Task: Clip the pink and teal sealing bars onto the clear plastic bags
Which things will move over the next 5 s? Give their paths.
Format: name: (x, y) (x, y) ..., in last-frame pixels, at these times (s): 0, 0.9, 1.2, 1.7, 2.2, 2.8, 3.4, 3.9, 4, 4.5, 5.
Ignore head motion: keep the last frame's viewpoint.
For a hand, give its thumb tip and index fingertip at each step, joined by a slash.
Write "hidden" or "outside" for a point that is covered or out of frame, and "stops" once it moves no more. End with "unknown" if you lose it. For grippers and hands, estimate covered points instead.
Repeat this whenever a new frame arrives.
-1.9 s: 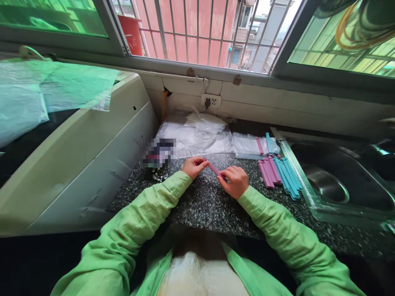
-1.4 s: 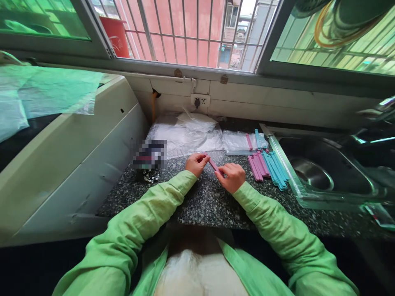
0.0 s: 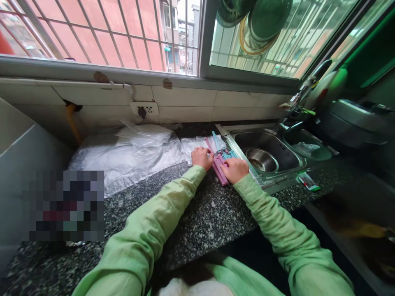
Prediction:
pink sealing clip: (209, 146) (208, 147) (207, 145) (186, 155) (164, 183) (160, 190) (162, 192) (162, 194) (162, 194) stops
small clear plastic bag: (193, 146) (189, 146) (198, 154) (179, 169) (152, 208) (148, 219) (149, 223) (151, 227) stops
left hand: (213, 153)/(210, 154) (207, 138)/(203, 139) (203, 136)/(200, 137) (182, 147)/(179, 147) (151, 177)/(147, 179) (146, 185)/(142, 193) (149, 186)/(146, 194) (157, 189)/(152, 196) (155, 188)/(151, 197) (151, 185)/(148, 196) (152, 185)/(148, 197)
right hand: (219, 165)/(224, 164) (211, 150)/(212, 150) (210, 149)/(212, 147) (193, 162)/(197, 161) (172, 189)/(176, 188) (170, 194)/(175, 194) (164, 196)/(168, 191) (162, 197)/(168, 195) stops

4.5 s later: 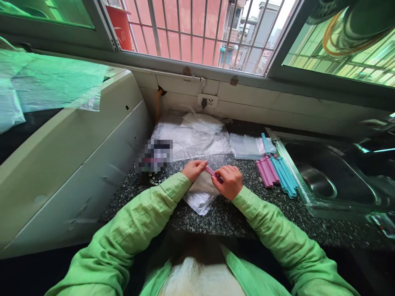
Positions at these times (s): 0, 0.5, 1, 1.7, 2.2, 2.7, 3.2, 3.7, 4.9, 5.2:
pink sealing clip: (210, 171) (210, 172) (211, 171) (212, 171) (212, 169) (212, 166) (216, 168) (218, 169) stops
small clear plastic bag: (201, 194) (202, 195) (203, 196) (204, 193) (201, 189) (201, 185) (201, 179) (201, 177) (200, 173) (201, 172)
left hand: (211, 161)/(203, 170) (211, 162)/(203, 171) (210, 162)/(202, 171) (210, 171)/(209, 171) (209, 167)/(207, 167) (207, 164)/(204, 165) (203, 160)/(198, 161) (202, 159)/(197, 159) (200, 156)/(194, 156) (199, 155)/(194, 155)
right hand: (212, 175)/(216, 176) (213, 175)/(216, 177) (213, 176)/(217, 178) (215, 174)/(218, 175) (213, 175)/(217, 174) (217, 172)/(219, 173) (221, 170)/(223, 171) (223, 169)/(226, 171) (226, 169)/(227, 169) (227, 169)/(229, 168)

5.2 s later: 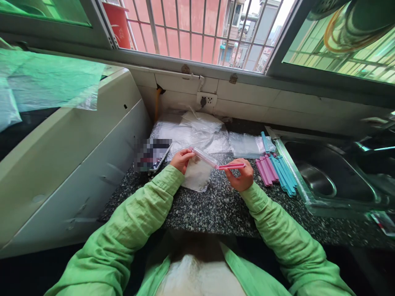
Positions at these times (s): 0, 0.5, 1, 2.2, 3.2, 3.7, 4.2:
pink sealing clip: (219, 166) (219, 165) (219, 163) (226, 168) (235, 170) stops
small clear plastic bag: (199, 171) (199, 170) (200, 169) (205, 176) (210, 119) (208, 120) (206, 121)
left hand: (198, 154)/(193, 154) (197, 153)/(192, 153) (195, 152)/(191, 152) (205, 160)/(202, 161) (204, 107)/(204, 110) unknown
right hand: (226, 168)/(228, 167) (227, 167)/(228, 166) (227, 166)/(228, 166) (222, 169)/(223, 170) (234, 169)/(235, 171) stops

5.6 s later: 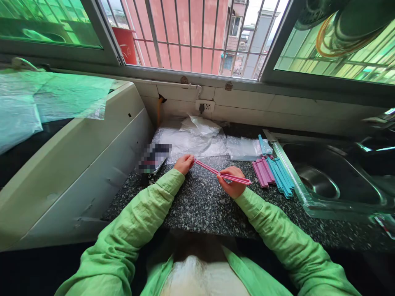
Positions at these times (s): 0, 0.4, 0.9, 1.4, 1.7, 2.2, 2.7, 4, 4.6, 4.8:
pink sealing clip: (220, 174) (220, 172) (219, 171) (219, 173) (217, 172) (213, 171) stops
left hand: (196, 155)/(192, 161) (196, 154)/(191, 159) (196, 152)/(190, 159) (200, 155)/(194, 162) (202, 156)/(196, 163) (204, 157)/(197, 165) (204, 159)/(198, 167) (204, 161)/(198, 168) (205, 161)/(200, 167) (208, 165)/(204, 166)
right hand: (218, 175)/(220, 176) (218, 174)/(220, 174) (226, 174)/(227, 173) (225, 173)/(227, 176) (225, 174)/(225, 175) (220, 175)/(221, 176) (217, 177)/(219, 178) stops

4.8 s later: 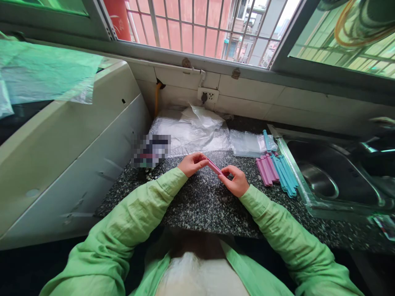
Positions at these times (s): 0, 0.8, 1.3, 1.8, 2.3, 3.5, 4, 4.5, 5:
pink sealing clip: (214, 168) (211, 174) (210, 170) (210, 170) (210, 169) (268, 163) (267, 169) (262, 172) (262, 172)
teal sealing clip: (267, 141) (267, 141) (267, 141) (267, 141) (267, 141) (267, 141) (267, 141) (266, 137) (265, 133)
left hand: (211, 161)/(207, 161) (211, 163)/(206, 163) (212, 165)/(206, 165) (211, 164)/(204, 166) (211, 162)/(204, 165) (265, 161)/(259, 155) (266, 163)/(260, 157) (261, 164)/(257, 157) (253, 161)/(251, 157)
right hand: (219, 175)/(220, 175) (210, 175)/(210, 176) (212, 174)/(212, 175) (212, 174)/(212, 176) (212, 174)/(212, 174) (267, 167)/(268, 169) (270, 166)/(272, 169) unknown

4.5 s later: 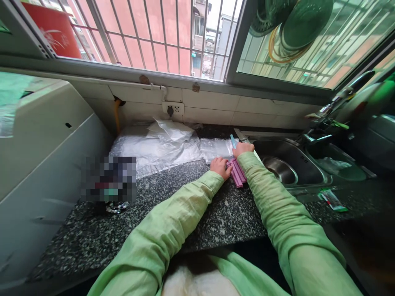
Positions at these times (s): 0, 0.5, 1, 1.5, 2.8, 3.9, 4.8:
teal sealing clip: (233, 141) (231, 138) (204, 143) (185, 168) (187, 178) stops
long clear plastic bag: (217, 148) (214, 147) (191, 162) (171, 196) (173, 218) (175, 217) (177, 215)
left hand: (232, 167)/(228, 161) (224, 166)/(222, 162) (186, 155)/(185, 151) (170, 160)/(171, 165) (179, 166)/(177, 177) (179, 165)/(177, 176) (179, 163)/(176, 174)

